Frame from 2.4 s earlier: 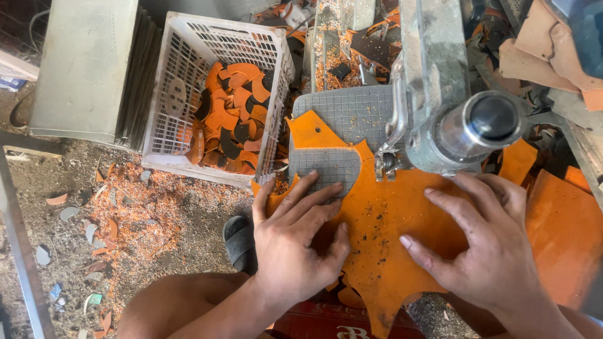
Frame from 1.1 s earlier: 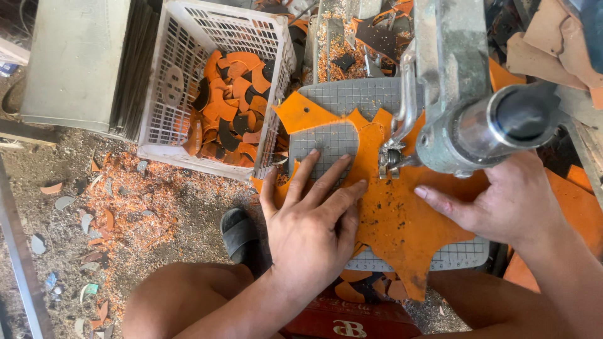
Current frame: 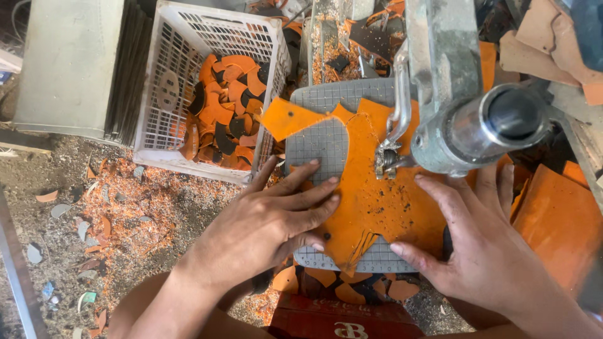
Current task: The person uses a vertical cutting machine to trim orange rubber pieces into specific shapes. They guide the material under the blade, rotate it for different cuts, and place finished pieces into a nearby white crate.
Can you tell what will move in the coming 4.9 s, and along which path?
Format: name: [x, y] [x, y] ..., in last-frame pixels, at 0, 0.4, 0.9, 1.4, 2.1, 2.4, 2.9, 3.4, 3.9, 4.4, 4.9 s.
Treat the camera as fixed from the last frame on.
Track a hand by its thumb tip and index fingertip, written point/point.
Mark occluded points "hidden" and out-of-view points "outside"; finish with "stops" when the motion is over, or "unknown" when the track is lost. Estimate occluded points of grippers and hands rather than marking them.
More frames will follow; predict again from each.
large orange rubber sheet: [396, 193] [383, 180] [371, 137] [367, 122] [352, 115] [343, 123] [339, 126] [330, 120] [328, 112] [325, 101] [338, 74]
left hand: [316, 244]/[336, 208] [345, 254]/[348, 204] [372, 256]/[358, 201] [393, 248]/[367, 196] [353, 208]/[348, 145] [361, 235]/[345, 175] [348, 201]/[343, 176] [353, 197]/[346, 172] [353, 186]/[348, 161] [356, 177]/[348, 149] [305, 118]/[303, 118]
right hand: [397, 253]/[423, 175] [421, 237]/[431, 165] [438, 218]/[452, 178] [452, 187]/[451, 171] [473, 121]/[484, 118] [392, 266]/[431, 202] [414, 257]/[434, 198] [423, 242]/[432, 178] [423, 230]/[431, 177] [417, 216]/[429, 171] [407, 201]/[428, 166]

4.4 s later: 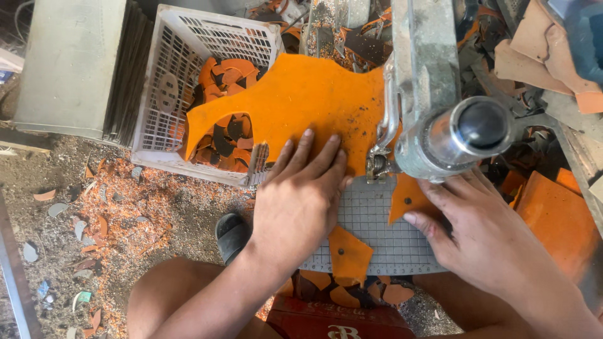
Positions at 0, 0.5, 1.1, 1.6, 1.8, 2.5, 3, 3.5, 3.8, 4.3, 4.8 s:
large orange rubber sheet: [320, 105] [333, 80] [355, 95] [355, 92] [371, 83] [357, 70] [347, 62] [349, 58] [358, 54] [388, 46] [495, 59]
small orange rubber cutout: hidden [316, 100] [364, 323] hidden hidden hidden hidden hidden hidden hidden hidden
left hand: [349, 180]/[342, 152] [299, 122]/[298, 121] outside/[338, 324] [375, 266]/[374, 251] [360, 252]/[366, 230] [378, 231]/[372, 210] [389, 223]/[377, 202] [384, 217]/[373, 196] [377, 211]/[370, 193] [361, 204]/[363, 196] [360, 190]/[350, 184]
right hand: [408, 219]/[421, 175] [398, 204]/[420, 170] [417, 253]/[410, 185] [420, 244]/[427, 180] [412, 239]/[432, 176] [413, 202]/[428, 181] [421, 169]/[418, 173] [422, 173]/[420, 177] [414, 179]/[416, 172] [419, 190]/[432, 176] [425, 188]/[446, 177]

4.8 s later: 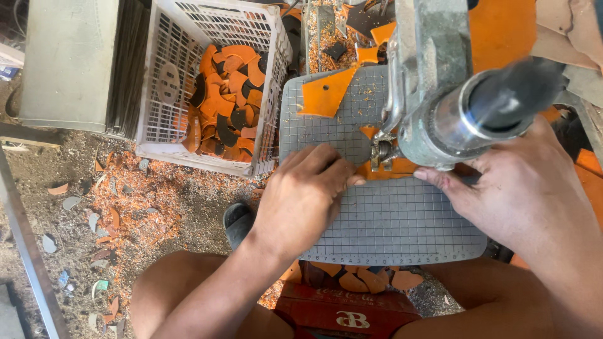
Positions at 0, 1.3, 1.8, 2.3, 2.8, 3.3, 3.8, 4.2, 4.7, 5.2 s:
large orange rubber sheet: [499, 38] [548, 151] [540, 198] [523, 214] [514, 215] [520, 219] [513, 226] [514, 231] [495, 239] [415, 268]
left hand: [356, 183]/[346, 177] [354, 201]/[360, 166] [362, 213]/[360, 169] [383, 264]/[367, 227] [369, 247]/[357, 206] [360, 230]/[353, 197] [354, 212]/[352, 182] [351, 200]/[351, 172] [344, 184]/[348, 152] [334, 173]/[347, 154]
right hand: [425, 179]/[447, 167] [474, 245]/[450, 207] [485, 333]/[445, 254] [451, 330]/[433, 260] [430, 326]/[419, 250] [409, 320]/[408, 238] [393, 301]/[398, 223] [388, 292]/[394, 215] [363, 281]/[385, 202] outside/[413, 257]

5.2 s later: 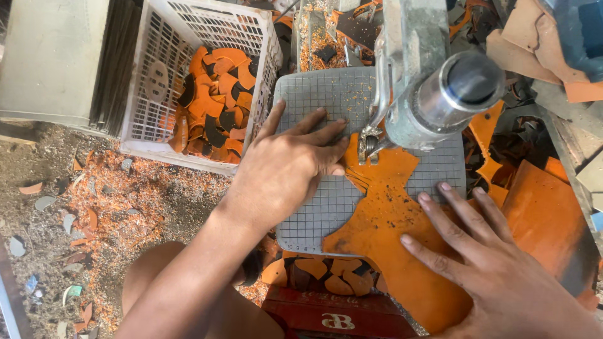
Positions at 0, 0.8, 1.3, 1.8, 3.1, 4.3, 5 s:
large orange rubber sheet: [405, 254] [368, 242] [353, 229] [338, 238] [298, 176] [305, 146] [303, 122]
left hand: [329, 164]/[341, 146] [334, 313]/[313, 302] [336, 289]/[321, 313] [280, 255]/[284, 279] [305, 248]/[304, 177] [307, 226]/[312, 151] [316, 200]/[321, 124]
right hand: outside/[404, 243] [354, 325]/[375, 238] [342, 315]/[362, 240] [443, 181]/[435, 151] [446, 213]/[429, 189] [435, 195]/[437, 168] [416, 160]/[419, 134]

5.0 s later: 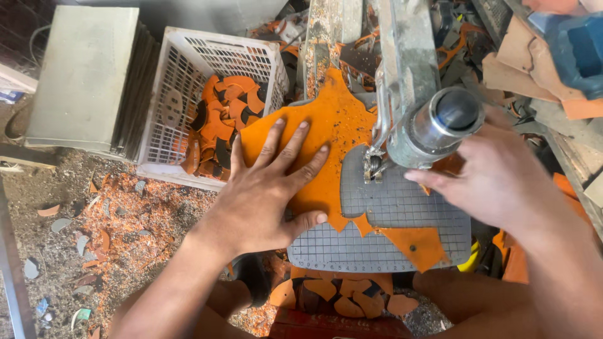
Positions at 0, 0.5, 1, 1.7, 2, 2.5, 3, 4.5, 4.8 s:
large orange rubber sheet: [311, 146] [304, 152] [317, 224] [332, 248] [337, 250] [344, 233] [351, 254] [404, 206] [396, 192]
left hand: [324, 219]/[328, 148] [327, 225]/[318, 153] [307, 297]/[306, 259] [288, 308]/[289, 244] [289, 316]/[295, 256] [346, 334]/[353, 265] [309, 218]/[307, 178] [320, 275]/[336, 248] [326, 267]/[344, 241]
right hand: [418, 180]/[420, 156] [488, 152]/[474, 121] [384, 313]/[370, 268] [403, 299]/[388, 262] [402, 294]/[394, 260] [414, 290]/[399, 262] [418, 285]/[398, 258] [396, 265]/[408, 183] [392, 245]/[406, 172]

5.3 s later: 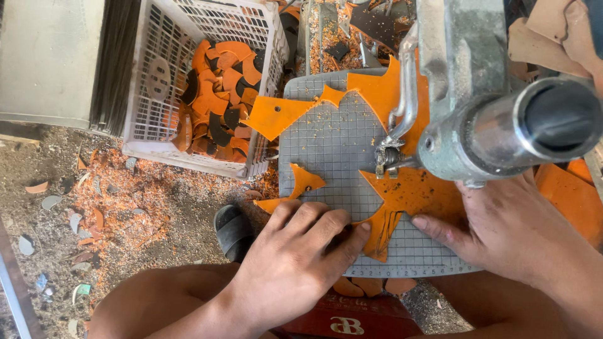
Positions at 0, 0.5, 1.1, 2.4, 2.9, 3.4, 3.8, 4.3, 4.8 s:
large orange rubber sheet: [415, 174] [417, 169] [417, 141] [462, 94] [499, 69] [498, 66] [503, 68] [512, 75] [517, 71]
left hand: [340, 258]/[362, 225] [342, 251]/[360, 221] [337, 238]/[360, 206] [331, 220]/[361, 190] [333, 221]/[361, 193] [335, 219]/[361, 193] [332, 212]/[359, 189] [335, 196]/[352, 177] [326, 174]/[341, 160]
right hand: [420, 226]/[444, 162] [412, 219]/[440, 157] [410, 208]/[449, 173] [420, 201]/[434, 180] [487, 233]/[466, 147] [479, 220]/[467, 150] [475, 217]/[478, 160] [470, 223]/[480, 166] [474, 247]/[477, 156]

